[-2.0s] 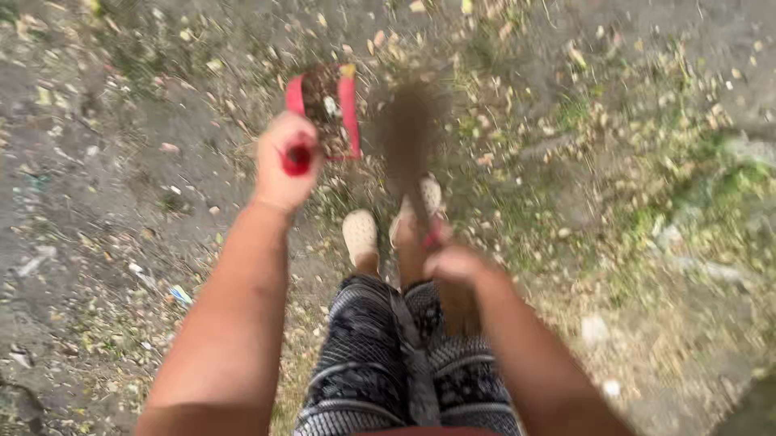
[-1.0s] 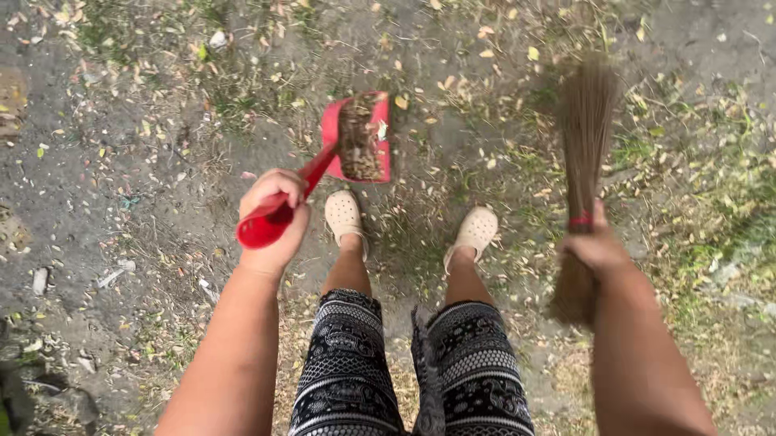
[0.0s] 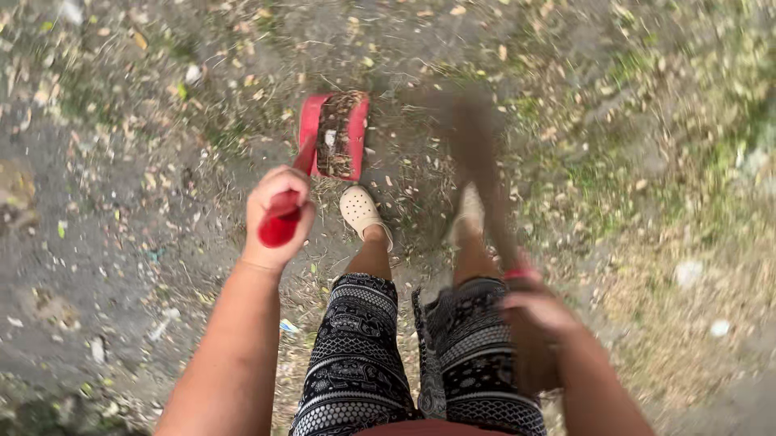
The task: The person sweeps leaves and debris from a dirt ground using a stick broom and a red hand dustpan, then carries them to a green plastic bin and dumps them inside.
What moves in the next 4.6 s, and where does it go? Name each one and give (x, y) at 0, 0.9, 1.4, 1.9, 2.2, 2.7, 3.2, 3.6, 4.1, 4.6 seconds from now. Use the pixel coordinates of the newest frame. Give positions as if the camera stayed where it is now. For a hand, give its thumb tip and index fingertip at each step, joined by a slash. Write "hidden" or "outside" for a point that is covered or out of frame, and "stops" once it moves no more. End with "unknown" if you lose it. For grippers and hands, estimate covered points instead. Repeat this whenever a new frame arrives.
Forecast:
red long-handled dustpan: (323, 139) (488, 176) (547, 221) (574, 265) (567, 269) (559, 272) (544, 256) (537, 232) (529, 214) (445, 144)
brown stick broom: (503, 236) (530, 321) (547, 385) (484, 345) (477, 363) (491, 365) (546, 363) (493, 326) (476, 291) (457, 237)
pile of dry leaves and debris: (338, 133) (499, 176) (556, 224) (584, 268) (573, 275) (567, 277) (553, 261) (549, 235) (541, 217) (460, 142)
left hand: (307, 205)/(298, 203) (439, 213)/(442, 210) (494, 243)/(504, 246) (539, 283)/(549, 283) (529, 287)/(540, 289) (533, 283)/(543, 285) (497, 260)/(507, 264) (500, 244)/(506, 246) (480, 234)/(485, 236) (400, 151)/(400, 148)
right hand: (503, 301)/(501, 281) (512, 352)/(511, 350) (516, 408)/(528, 395) (466, 416)/(488, 369) (453, 378)/(456, 372) (467, 367)/(458, 358) (517, 380)/(536, 363) (475, 382)/(491, 334) (461, 362)/(484, 313) (454, 294)/(460, 262)

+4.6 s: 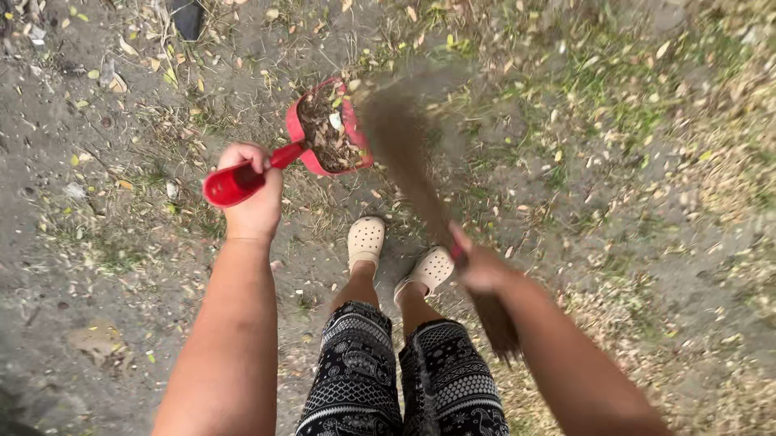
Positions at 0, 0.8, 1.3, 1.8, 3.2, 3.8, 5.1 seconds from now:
red long-handled dustpan: (313, 138) (266, 144) (191, 164) (115, 24) outside outside outside
brown stick broom: (434, 216) (477, 176) (375, 208) outside (281, 11) (209, 43) (157, 57)
black plastic scrap: (186, 17) (186, 17) (186, 17) (186, 17) (186, 17) (171, 22) (30, 60)
pile of dry leaves and debris: (327, 127) (279, 134) (207, 152) (127, 4) outside outside outside
left hand: (273, 170)/(259, 168) (266, 178)/(252, 179) (173, 195)/(146, 196) (99, 78)/(66, 71) (43, 3)/outside outside outside
right hand: (457, 277)/(453, 240) (499, 253)/(490, 182) (416, 297)/(400, 209) (509, 60)/outside (312, 56)/(297, 2) (242, 77)/(236, 42) (198, 91)/(194, 46)

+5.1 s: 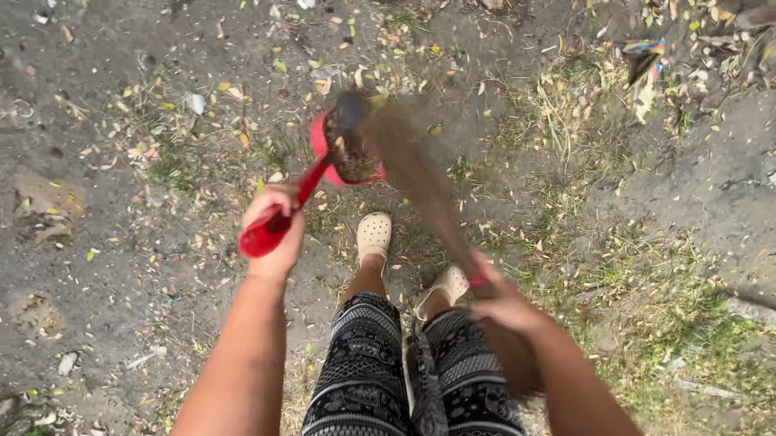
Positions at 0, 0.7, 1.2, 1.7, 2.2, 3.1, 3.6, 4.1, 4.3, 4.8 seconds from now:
red long-handled dustpan: (333, 155) (259, 137) (231, 142) (210, 146) (201, 151) (166, 157) (192, 151) (73, 185) outside hidden
brown stick broom: (451, 236) (444, 197) (397, 222) (359, 222) (392, 122) (357, 167) (365, 194) (312, 230) (312, 258) (320, 246)
black plastic scrap: (352, 109) (300, 90) (285, 86) (248, 99) (222, 95) (216, 114) (212, 124) hidden hidden hidden
pile of dry leaves and debris: (352, 151) (274, 130) (247, 131) (219, 132) (210, 135) (176, 145) (197, 139) (58, 146) outside hidden
left hand: (296, 207)/(286, 212) (246, 179)/(235, 178) (206, 198)/(191, 199) (237, 203)/(220, 200) (229, 204)/(212, 204) (195, 210)/(179, 215) (224, 203)/(205, 206) (120, 240)/(82, 247) outside unknown
right hand: (476, 309)/(476, 255) (476, 264)/(464, 199) (436, 289)/(427, 228) (384, 286)/(389, 231) (412, 172)/(400, 119) (413, 217)/(380, 163) (375, 237)/(375, 226) (372, 306)/(342, 225) (386, 363)/(342, 246) outside/(417, 241)

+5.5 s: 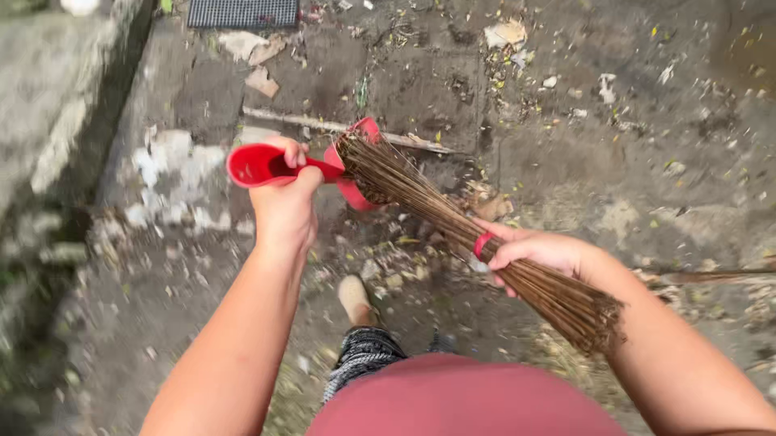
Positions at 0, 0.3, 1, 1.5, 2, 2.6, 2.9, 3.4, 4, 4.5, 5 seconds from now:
red long-handled dustpan: (339, 172) (307, 45) outside outside outside outside outside outside outside outside outside
brown stick broom: (458, 228) (419, 153) outside outside outside outside outside outside outside outside outside
pile of dry leaves and debris: (356, 170) (325, 42) outside outside outside outside outside outside outside outside outside
left hand: (317, 179)/(292, 167) (286, 55)/(263, 31) outside outside outside outside outside outside outside outside outside
right hand: (492, 265)/(465, 223) (438, 184)/(434, 155) outside outside outside outside outside outside outside outside outside

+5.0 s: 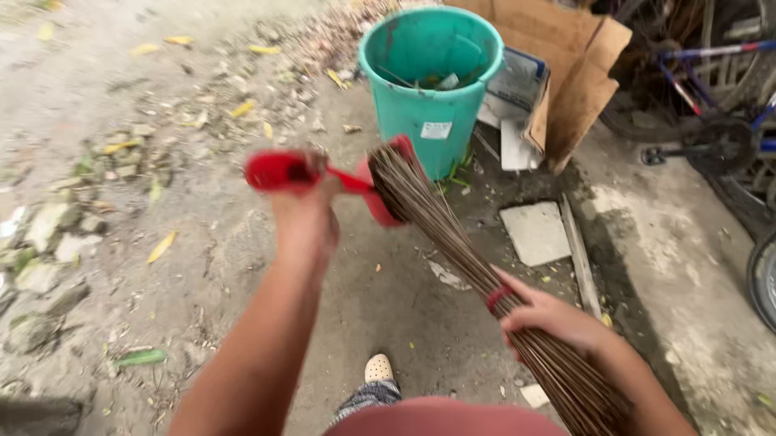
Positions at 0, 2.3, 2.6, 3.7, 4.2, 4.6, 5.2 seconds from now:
red long-handled dustpan: (370, 188) outside (580, 157) outside outside hidden hidden
brown stick broom: (485, 281) (500, 217) (524, 323) outside outside hidden hidden
pile of dry leaves and debris: (390, 184) outside hidden hidden hidden hidden hidden
left hand: (337, 189)/(308, 166) outside (534, 117)/(533, 94) outside outside unknown
right hand: (502, 321)/(496, 268) (450, 236)/(503, 236) (463, 321)/(513, 342) outside outside unknown

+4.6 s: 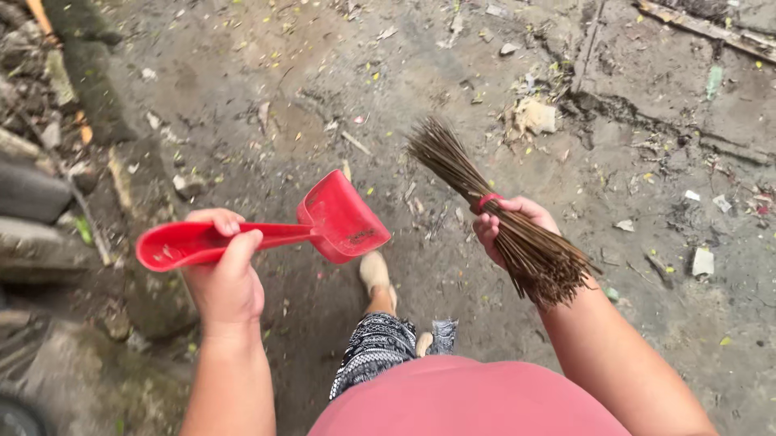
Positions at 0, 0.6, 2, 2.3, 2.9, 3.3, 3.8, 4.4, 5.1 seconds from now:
red long-handled dustpan: (318, 228) outside outside outside outside outside outside outside outside
brown stick broom: (487, 203) (546, 24) outside outside outside outside outside outside outside
left hand: (259, 236)/(226, 229) outside outside outside outside outside outside outside outside
right hand: (502, 200)/(485, 205) (565, 28)/(539, 38) outside outside outside outside outside outside outside

